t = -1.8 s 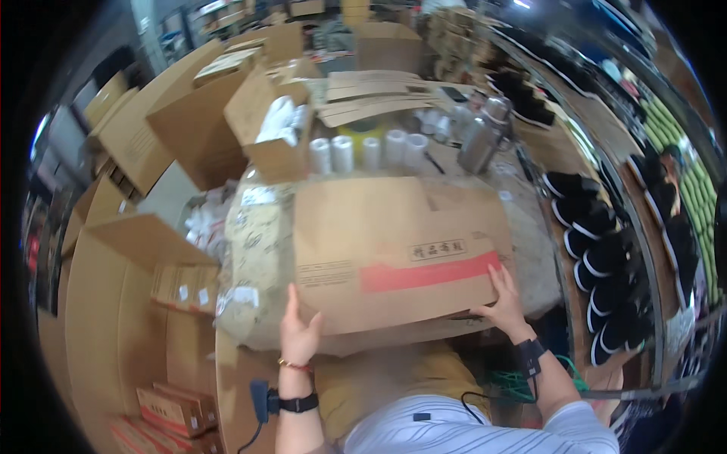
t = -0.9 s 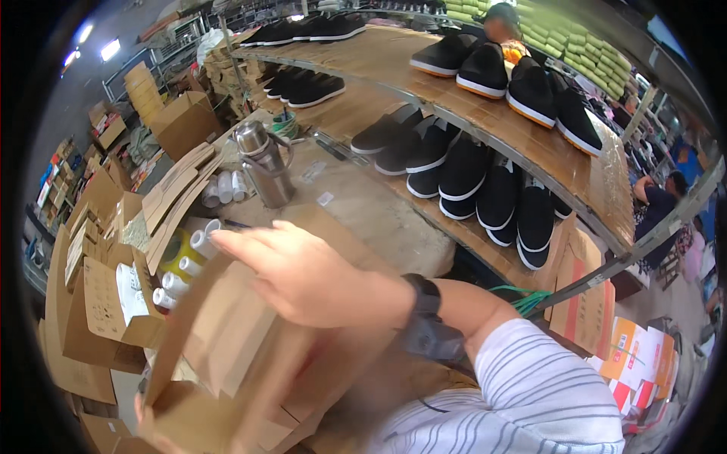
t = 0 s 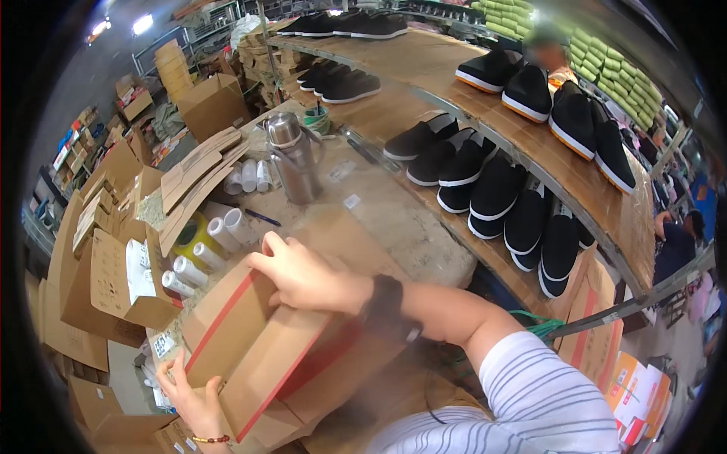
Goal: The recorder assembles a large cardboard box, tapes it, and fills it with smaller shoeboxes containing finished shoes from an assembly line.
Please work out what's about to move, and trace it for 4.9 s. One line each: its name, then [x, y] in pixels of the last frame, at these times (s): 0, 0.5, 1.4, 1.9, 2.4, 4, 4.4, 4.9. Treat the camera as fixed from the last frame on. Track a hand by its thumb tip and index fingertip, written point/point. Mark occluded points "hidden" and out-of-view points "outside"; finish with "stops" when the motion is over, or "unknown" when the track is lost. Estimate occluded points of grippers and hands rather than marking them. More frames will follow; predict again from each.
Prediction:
brown shoebox with red stripe: [256, 340] [257, 323] [224, 330] [214, 338] [212, 326] [247, 329] [262, 323] hidden
black slip-on shoe: [467, 160] [453, 165] [369, 270] [250, 355] [255, 348] hidden hidden hidden
black slip-on shoe: [498, 188] [484, 199] [449, 224] [251, 232] [222, 322] hidden hidden hidden
left hand: [209, 386]/[181, 355] [236, 377]/[217, 347] [269, 369]/[258, 350] [246, 370]/[239, 354] [210, 356]/[165, 350] [241, 316]/[216, 299] [250, 365]/[211, 358] unknown
right hand: [271, 302]/[257, 267] [447, 157]/[464, 132] [387, 252]/[356, 234] [274, 283]/[247, 265] [260, 286]/[242, 279] [289, 296]/[256, 254] [338, 254]/[324, 236] [274, 295]/[263, 271]

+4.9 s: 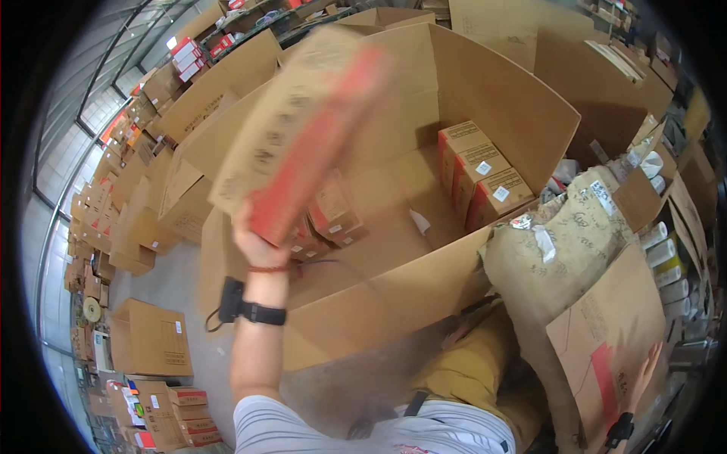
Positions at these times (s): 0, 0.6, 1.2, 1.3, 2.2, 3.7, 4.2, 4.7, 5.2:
brown shoebox with red stripe: [301, 136] [246, 156] hidden hidden hidden hidden hidden hidden hidden
brown shoebox with red stripe: [608, 340] [608, 340] [596, 340] [597, 340] [616, 363] [660, 374] [657, 359] [639, 351] [638, 373]
left hand: [245, 203]/[264, 186] [226, 177]/[240, 179] [549, 302]/[557, 275] [558, 298]/[562, 278] [590, 293]/[592, 272] [664, 273]/[673, 244] [650, 304]/[669, 268] [639, 309]/[667, 293] [648, 338]/[667, 329]
right hand: [650, 357]/[660, 342] [622, 372]/[635, 352] [621, 418]/[636, 414] [606, 432]/[618, 432] [605, 423]/[609, 421] unknown

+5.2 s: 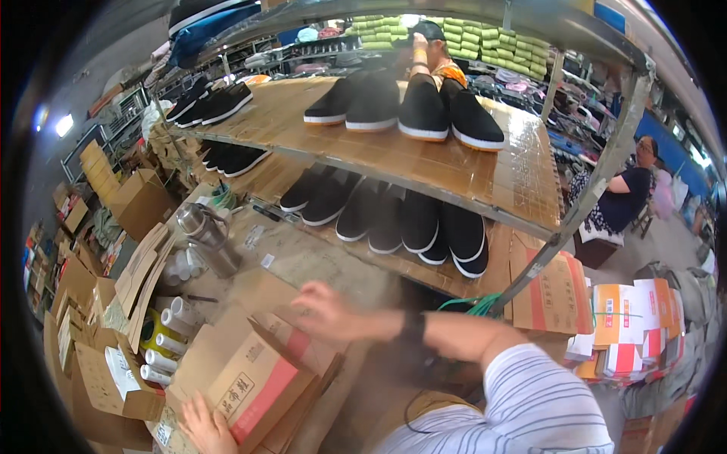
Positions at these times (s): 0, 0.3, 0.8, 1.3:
brown shoebox with red stripe: [241, 380] [222, 370] [205, 368] [201, 375]
pair of black slip-on shoes: [443, 227] [437, 230] [395, 257] [340, 302]
left hand: [207, 414]/[187, 395] [231, 420]/[196, 402] [245, 400]/[225, 383] [307, 378]/[298, 357]
right hand: [304, 323]/[297, 302] [416, 216]/[424, 188] [402, 243]/[396, 245] [340, 305]/[329, 306]

